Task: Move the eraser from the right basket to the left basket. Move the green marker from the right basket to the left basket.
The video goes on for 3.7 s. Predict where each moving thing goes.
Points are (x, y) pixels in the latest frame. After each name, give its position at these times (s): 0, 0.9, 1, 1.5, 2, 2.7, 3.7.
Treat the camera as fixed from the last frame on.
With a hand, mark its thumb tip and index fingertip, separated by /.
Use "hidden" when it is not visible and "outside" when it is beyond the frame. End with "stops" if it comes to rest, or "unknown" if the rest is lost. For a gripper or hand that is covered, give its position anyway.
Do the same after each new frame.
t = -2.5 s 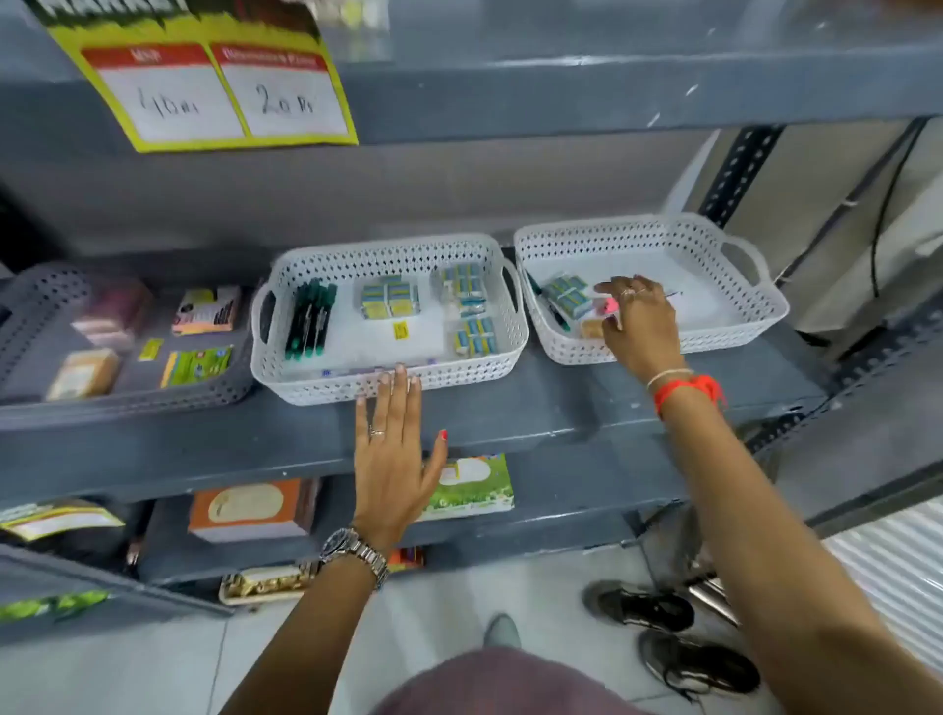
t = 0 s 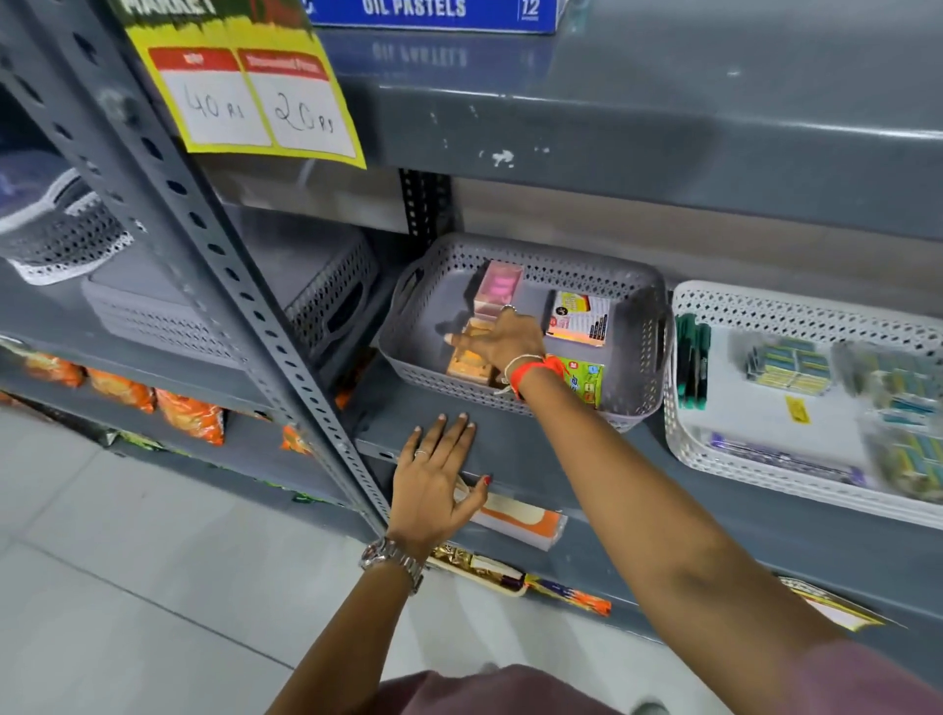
left hand: (483, 475)/(469, 430) (746, 530)/(702, 502) (761, 539)/(724, 506) (807, 543)/(745, 505) (796, 554)/(746, 516) (789, 555)/(744, 516) (762, 546)/(714, 508)
right hand: (444, 325)/(482, 335) outside outside outside outside outside outside

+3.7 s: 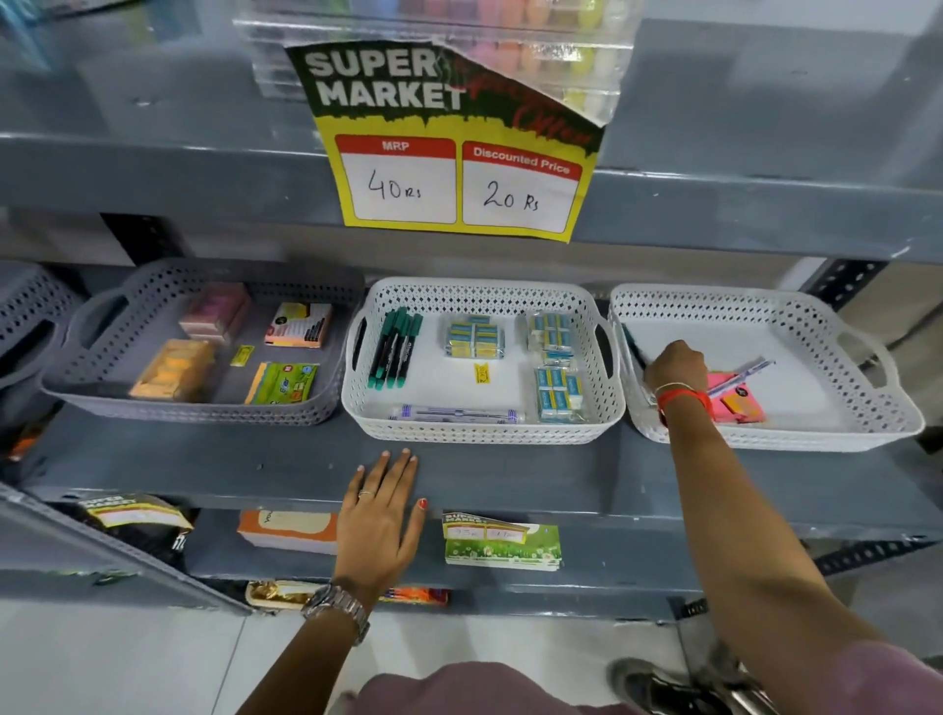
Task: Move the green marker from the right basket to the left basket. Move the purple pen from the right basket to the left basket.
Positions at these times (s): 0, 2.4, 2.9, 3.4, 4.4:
green marker: (635, 349) (406, 349) stops
purple pen: (738, 377) (607, 319) (435, 377) (450, 378) (442, 397)
left hand: (421, 490)/(410, 470) (367, 479)/(352, 460) stops
right hand: (660, 369)/(667, 367) (597, 349)/(598, 342) (475, 403)/(471, 393) (477, 385)/(465, 380) (466, 400)/(465, 396)

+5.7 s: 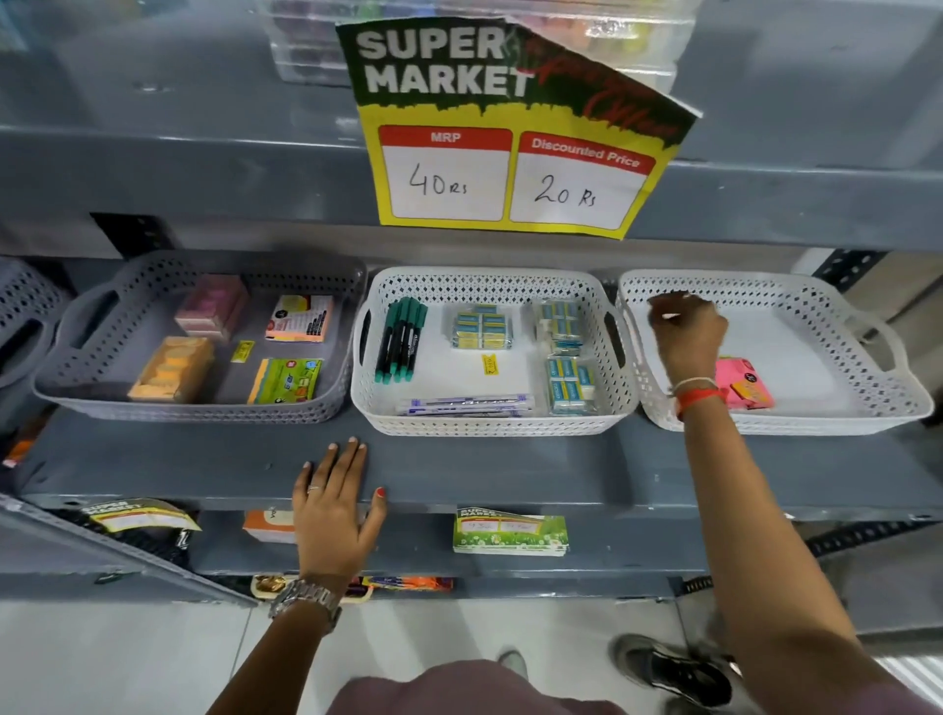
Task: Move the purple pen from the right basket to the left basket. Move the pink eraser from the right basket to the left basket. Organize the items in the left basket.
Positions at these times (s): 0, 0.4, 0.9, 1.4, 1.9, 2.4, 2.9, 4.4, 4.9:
pink eraser pack: (743, 383) (714, 373) (667, 352) (324, 309) (258, 376) (271, 379) (267, 380) (276, 379) (276, 379)
left hand: (379, 478)/(364, 452) (378, 476)/(359, 453) (297, 479)/(284, 462) (237, 479)/(229, 466) (235, 483)/(236, 462) (157, 315)/(195, 334) (225, 308)/(242, 358) (104, 260)/(163, 304) (75, 287)/(168, 332)
right hand: (658, 312)/(650, 305) (698, 390)/(739, 373) (643, 341)/(683, 358) (311, 333)/(340, 304) (265, 401)/(277, 361) (302, 342)/(297, 357) (292, 368)/(296, 362) (225, 267)/(225, 306) (212, 295)/(192, 328)

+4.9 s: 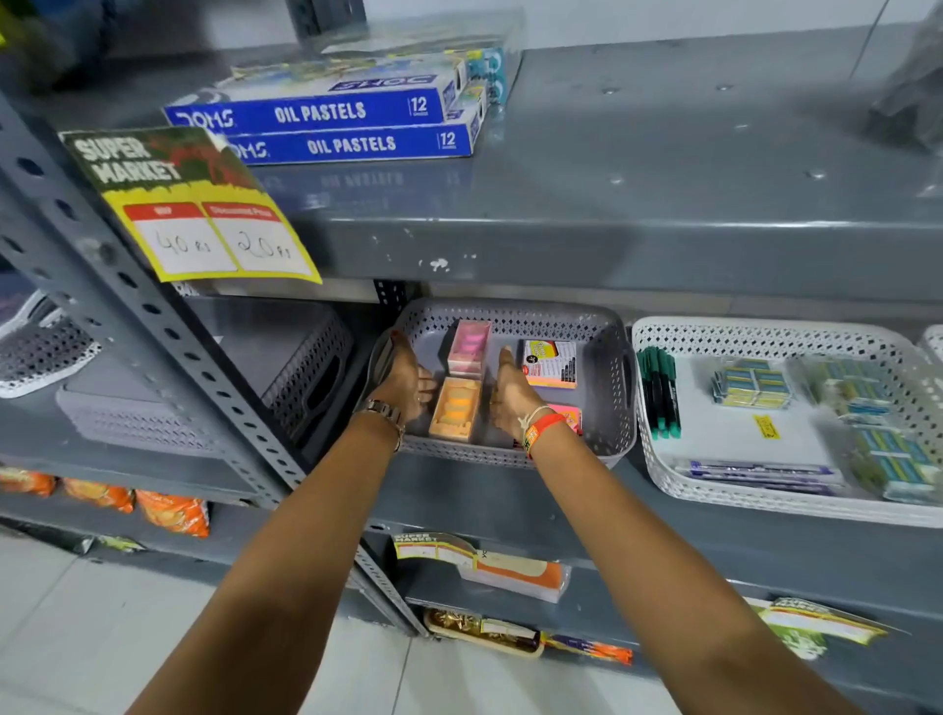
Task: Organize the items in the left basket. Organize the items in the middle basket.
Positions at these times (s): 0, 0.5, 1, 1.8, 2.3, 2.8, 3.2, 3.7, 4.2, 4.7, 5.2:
left hand: (398, 332)/(451, 373) (413, 345)/(467, 396) (405, 338)/(424, 341) (646, 337)/(669, 358) (726, 326)/(703, 347) (717, 328)/(699, 374) (744, 405)/(736, 427) (749, 444)/(742, 462) (854, 387)/(872, 443) (856, 371)/(829, 409) (852, 347)/(817, 386)
right hand: (505, 343)/(470, 371) (480, 366)/(453, 391) (539, 337)/(512, 357) (706, 355)/(673, 378) (838, 360)/(804, 371) (828, 351)/(799, 371) (815, 429)/(806, 440) (813, 450)/(786, 451) (924, 419)/(903, 436) (932, 396)/(903, 410) (932, 353)/(886, 378)

